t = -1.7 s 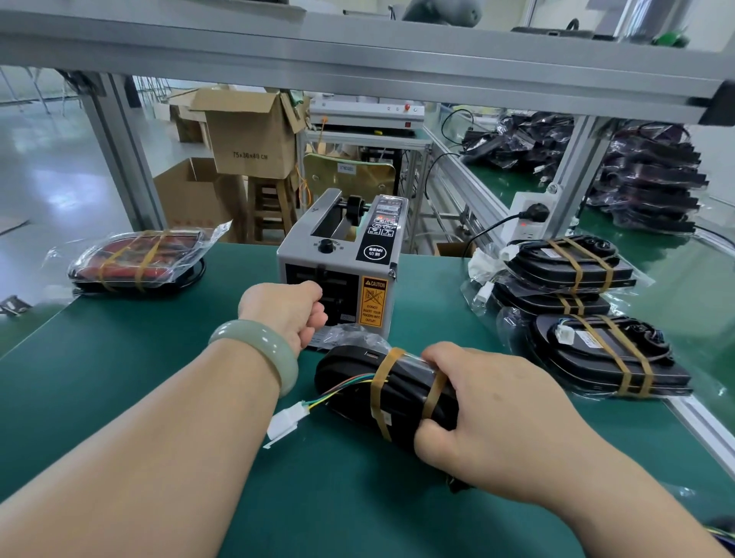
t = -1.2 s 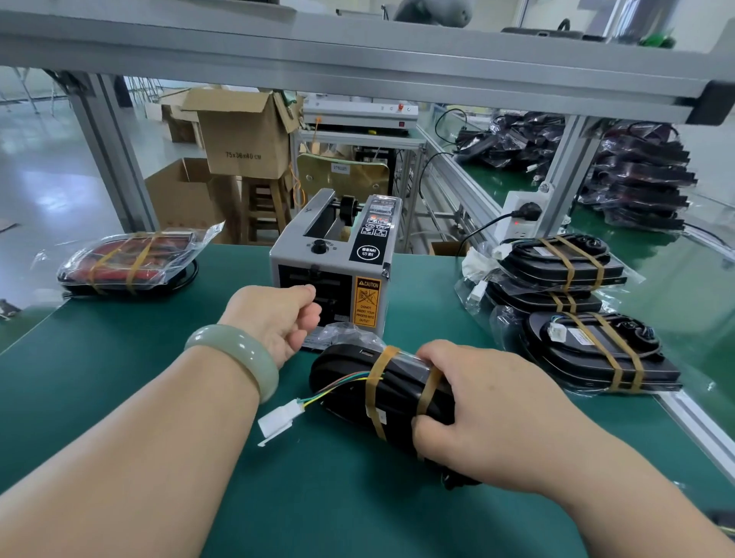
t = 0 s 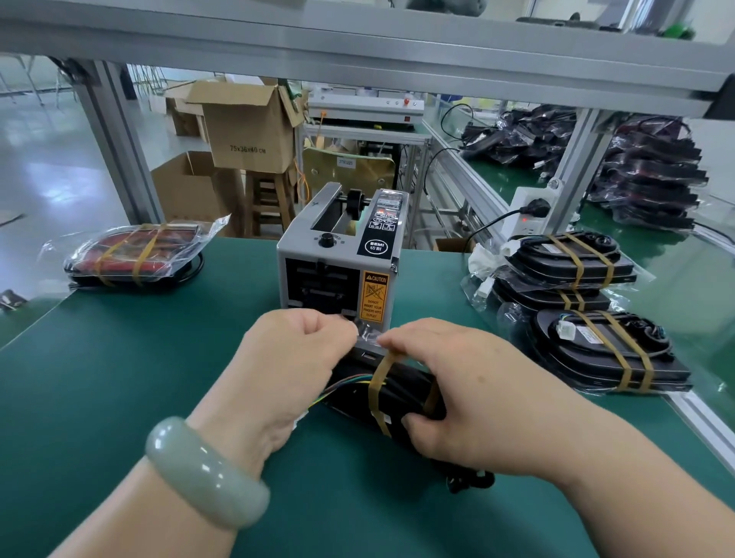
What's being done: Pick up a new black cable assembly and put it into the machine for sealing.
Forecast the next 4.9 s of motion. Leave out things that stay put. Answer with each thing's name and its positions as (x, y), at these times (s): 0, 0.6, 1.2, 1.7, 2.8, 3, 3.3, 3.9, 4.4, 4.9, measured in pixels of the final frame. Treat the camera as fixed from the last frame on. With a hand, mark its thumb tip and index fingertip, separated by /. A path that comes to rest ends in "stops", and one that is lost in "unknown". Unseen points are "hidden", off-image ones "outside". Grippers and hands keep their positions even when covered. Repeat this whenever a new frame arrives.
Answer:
black lamp assembly with cable, tan bands and plastic film: (396, 403) (398, 406) (398, 406) (397, 409) (413, 405) (417, 401) (420, 401) (418, 405) (411, 392) (401, 389)
left hand: (351, 321)/(339, 343) (344, 353)/(335, 380) (355, 353)/(353, 396) (345, 338)/(346, 357) (348, 308)/(371, 323) (354, 309)/(371, 325) (312, 295)/(316, 305) (315, 280)/(314, 290) (331, 296)/(330, 319) (417, 392)/(422, 408)
right hand: (399, 412)/(368, 350) (394, 419)/(374, 335) (394, 417)/(364, 352) (393, 418)/(362, 357) (464, 434)/(459, 362) (450, 500)/(444, 374) (446, 472)/(452, 371) (440, 478)/(447, 378) (441, 465)/(445, 359) (396, 468)/(416, 372)

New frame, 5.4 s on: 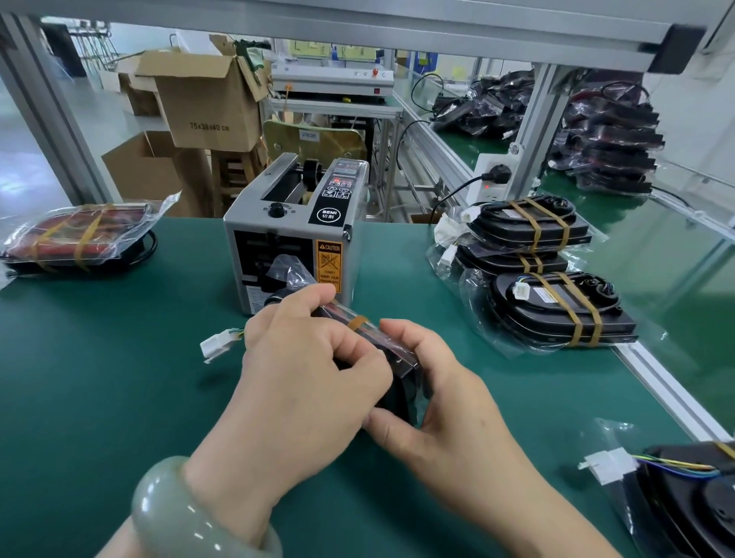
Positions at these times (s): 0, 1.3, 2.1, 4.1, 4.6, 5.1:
black lamp assembly with cable, tan bands and plastic film: (354, 357) (350, 361) (334, 356) (14, 278) stops
black lamp assembly with cable, tan bands and plastic film: (689, 500) (689, 500) (689, 500) (689, 500) (689, 500) (509, 428)
left hand: (378, 358)/(398, 365) (365, 315)/(381, 326) (316, 386)/(335, 322) unknown
right hand: (349, 419)/(368, 326) (386, 361)/(375, 336) (406, 308)/(409, 314) unknown

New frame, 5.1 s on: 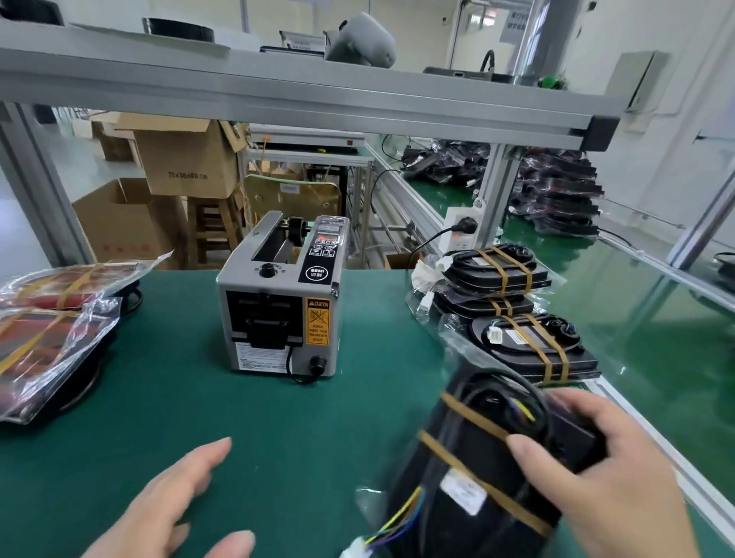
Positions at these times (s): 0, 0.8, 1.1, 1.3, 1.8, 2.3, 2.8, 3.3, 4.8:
black lamp assembly with cable, tan bands and plastic film: (537, 480) (339, 421) (335, 425) (328, 440) (347, 417) (337, 406) (329, 410) (338, 408) (336, 416)

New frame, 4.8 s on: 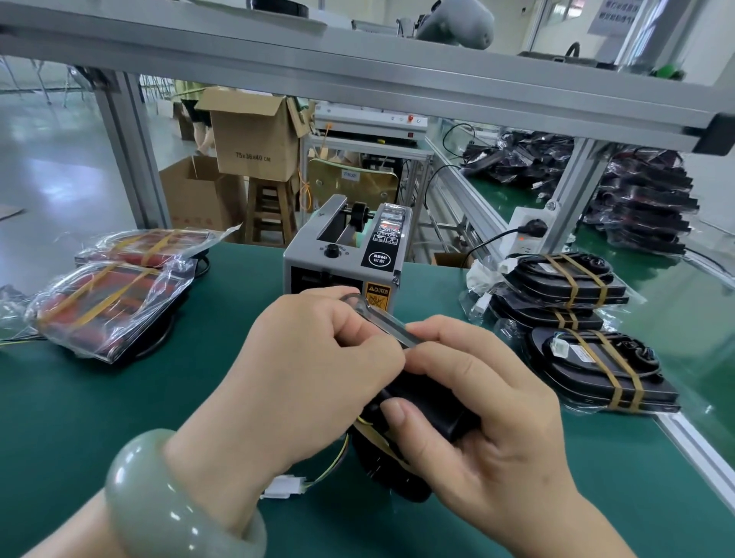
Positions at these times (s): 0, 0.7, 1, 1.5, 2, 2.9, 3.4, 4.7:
black lamp assembly with cable, tan bands and plastic film: (402, 403) (415, 398) (422, 391) (435, 395) (427, 395) (422, 393) (425, 398) (418, 419)
left hand: (391, 346)/(401, 357) (400, 309)/(394, 288) (433, 312)/(428, 295) (410, 341)/(421, 305) (436, 327)/(414, 299) (287, 322)/(298, 319) (323, 288)/(323, 298) (363, 328)/(352, 333)
right hand: (395, 389)/(397, 353) (406, 387)/(448, 335) (422, 384)/(461, 330) (456, 418)/(495, 358) (427, 412)/(471, 338) (419, 420)/(407, 351) (420, 417)/(418, 354) (394, 408)/(376, 311)

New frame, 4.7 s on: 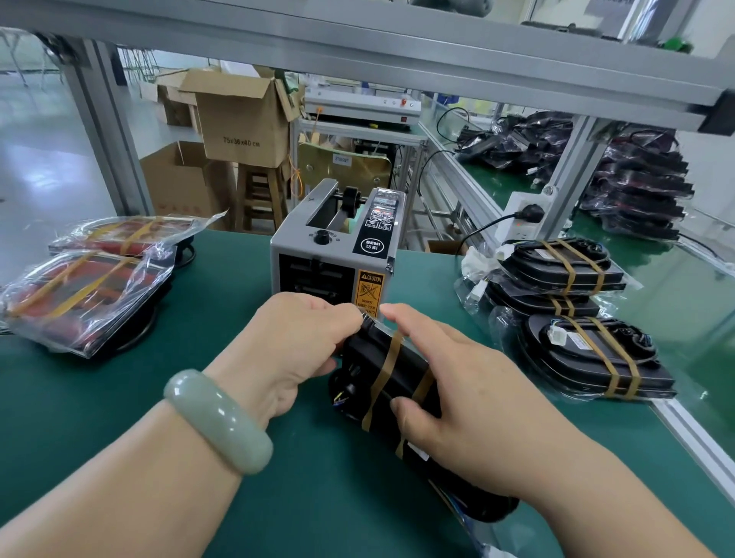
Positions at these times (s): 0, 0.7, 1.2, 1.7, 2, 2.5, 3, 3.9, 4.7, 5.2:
black lamp assembly with cable, tan bands and plastic film: (413, 414) (415, 416) (414, 415) (418, 414) (425, 413) (428, 413) (424, 417) (392, 409) stops
left hand: (355, 319)/(343, 324) (365, 321)/(352, 331) (362, 286)/(358, 305) (384, 336)/(399, 325) (372, 334)/(385, 315) (298, 285)/(302, 298) (306, 279)/(307, 287) (395, 381)/(399, 396) (399, 386)/(414, 407) (400, 395)/(405, 416)
right hand: (389, 402)/(369, 301) (386, 400)/(355, 320) (386, 405)/(358, 328) (389, 400)/(381, 332) (455, 484)/(442, 349) (466, 503)/(442, 391) (468, 514)/(444, 398) (395, 506)/(404, 383) (380, 503)/(428, 384) (386, 501)/(397, 403)

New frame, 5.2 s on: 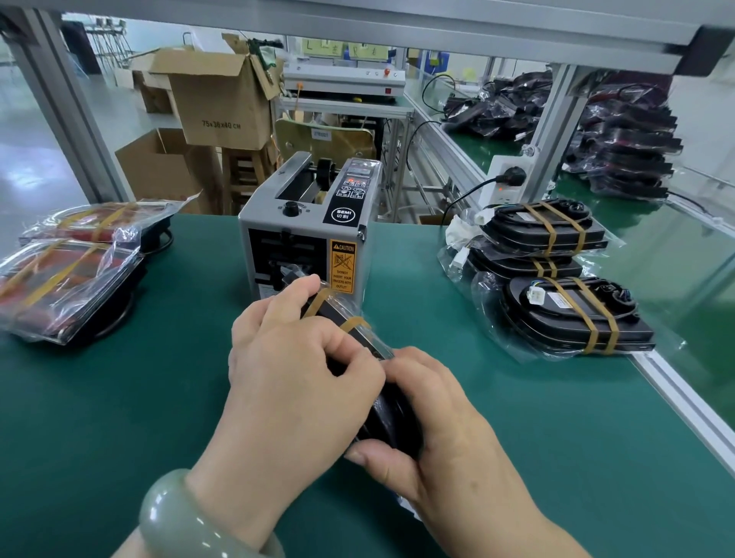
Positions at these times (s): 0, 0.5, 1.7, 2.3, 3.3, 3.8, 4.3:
black lamp assembly with cable, tan bands and plastic film: (358, 374) (363, 373) (367, 352) (357, 348) (357, 355) (339, 354) (335, 357)
left hand: (367, 357)/(373, 377) (398, 333)/(359, 325) (324, 289)/(328, 272) (278, 252)/(288, 256) (274, 251)/(273, 263) (303, 289)/(315, 309) (306, 300)/(319, 315)
right hand: (349, 456)/(363, 365) (344, 455)/(407, 353) (357, 370)/(403, 252) (362, 360)/(357, 281) (359, 351)/(358, 286) (306, 361)/(326, 300) (305, 362)/(359, 281)

